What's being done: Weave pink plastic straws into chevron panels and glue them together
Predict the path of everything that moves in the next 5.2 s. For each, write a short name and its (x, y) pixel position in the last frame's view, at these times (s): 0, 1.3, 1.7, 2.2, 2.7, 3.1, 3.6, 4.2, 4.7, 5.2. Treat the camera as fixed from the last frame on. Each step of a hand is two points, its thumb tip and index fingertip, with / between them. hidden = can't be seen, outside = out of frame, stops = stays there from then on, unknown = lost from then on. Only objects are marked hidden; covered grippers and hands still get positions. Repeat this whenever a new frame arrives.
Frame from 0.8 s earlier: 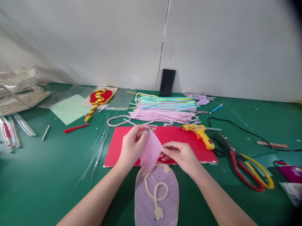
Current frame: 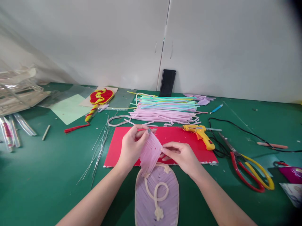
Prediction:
pink chevron straw panel: (151, 152) (158, 137) (156, 138) (155, 138) (155, 139) (153, 138) (157, 134) (159, 145) stops
left hand: (149, 131)/(148, 129) (160, 140)/(157, 130) (160, 143)/(157, 140) (160, 143)/(157, 139) (160, 143)/(158, 139) (159, 139)/(155, 136) (157, 137)/(156, 134) (153, 132)/(154, 133) (145, 130)/(144, 121) (158, 140)/(157, 141)
right hand: (162, 150)/(160, 150) (170, 141)/(168, 141) (166, 143)/(165, 144) (169, 142)/(166, 142) (167, 143)/(165, 144) (168, 142)/(164, 143) (165, 145)/(166, 145) (170, 145)/(171, 145) stops

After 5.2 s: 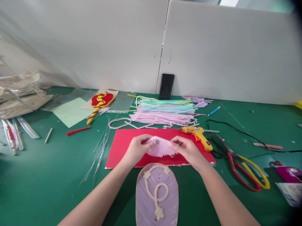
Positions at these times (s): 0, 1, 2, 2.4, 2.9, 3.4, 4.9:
pink chevron straw panel: (160, 147) (162, 150) (163, 152) (165, 155) (160, 146) (159, 129) (165, 137)
yellow hot glue gun: (198, 134) (198, 134) (198, 134) (198, 134) (196, 132) (196, 131) (190, 126)
left hand: (158, 141)/(157, 143) (159, 142)/(159, 144) (159, 143)/(158, 145) (162, 146)/(160, 147) (155, 138)/(153, 140) (156, 128)/(154, 127) (160, 137)/(160, 139)
right hand: (170, 144)/(170, 146) (171, 144)/(170, 146) (172, 145)/(168, 145) (171, 144)/(168, 142) (197, 134)/(206, 136) (197, 135)/(203, 136) (191, 136)/(194, 128)

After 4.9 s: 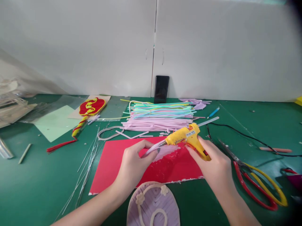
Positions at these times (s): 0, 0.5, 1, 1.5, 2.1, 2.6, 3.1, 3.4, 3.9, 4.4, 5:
pink chevron straw panel: (161, 151) (162, 152) (159, 149) (159, 146) (157, 145) (156, 145) (155, 144) (163, 157) (168, 164) (168, 165) (166, 163)
yellow hot glue gun: (189, 136) (189, 136) (191, 136) (194, 135) (198, 134) (199, 133) (197, 136) (194, 141) stops
left hand: (155, 152)/(155, 154) (156, 150)/(155, 153) (153, 149)/(153, 151) (152, 147)/(151, 150) (150, 145)/(149, 147) (148, 144)/(148, 146) (146, 142)/(145, 145) (157, 151)/(154, 155) (163, 158)/(159, 162) (163, 159)/(159, 162) (161, 156)/(158, 160)
right hand: (191, 147)/(194, 138) (192, 147)/(194, 139) (195, 146)/(198, 138) (198, 145)/(201, 138) (201, 145)/(204, 136) (202, 145)/(205, 136) (197, 145)/(203, 138) (197, 144)/(199, 143) (186, 155)/(183, 156) (186, 156)/(182, 155) (187, 155)/(184, 154)

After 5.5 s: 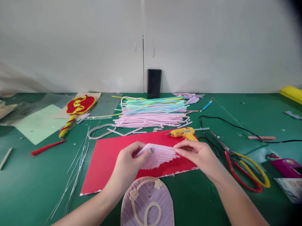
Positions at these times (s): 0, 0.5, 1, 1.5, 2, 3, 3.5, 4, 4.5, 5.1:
left hand: (152, 150)/(149, 154) (150, 149)/(147, 153) (150, 148)/(148, 153) (149, 147)/(148, 141) (148, 147)/(150, 141) (146, 146)/(147, 145) (143, 143)/(146, 141) (147, 148)/(148, 145) (149, 148)/(149, 146) (150, 149)/(151, 150)

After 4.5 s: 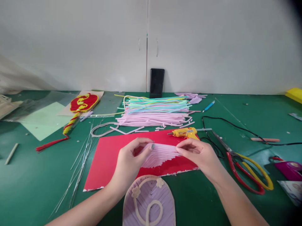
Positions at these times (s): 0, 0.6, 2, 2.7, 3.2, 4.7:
pink chevron straw panel: (158, 155) (159, 157) (149, 160) (151, 159) (146, 147) (151, 147)
left hand: (151, 146)/(152, 145) (152, 148)/(153, 148) (141, 147)/(140, 148) (145, 157)/(146, 151) (141, 154)/(139, 143) (127, 143)/(129, 137)
right hand: (177, 149)/(178, 149) (177, 150)/(176, 149) (184, 140)/(181, 148) (160, 150)/(161, 149) (153, 162)/(152, 158) (166, 146)/(166, 142)

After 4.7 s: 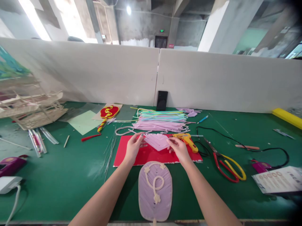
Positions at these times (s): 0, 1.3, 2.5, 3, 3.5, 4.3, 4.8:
left hand: (144, 135)/(144, 134) (149, 140)/(146, 135) (147, 139)/(146, 135) (146, 139)/(145, 135) (147, 138)/(145, 135) (150, 135)/(150, 134) (157, 133)/(155, 136)
right hand: (168, 141)/(168, 140) (168, 140)/(168, 140) (167, 141)/(167, 141) (168, 141)/(167, 140) (168, 140)/(168, 140) (183, 136)/(184, 137) (183, 142)/(189, 144)

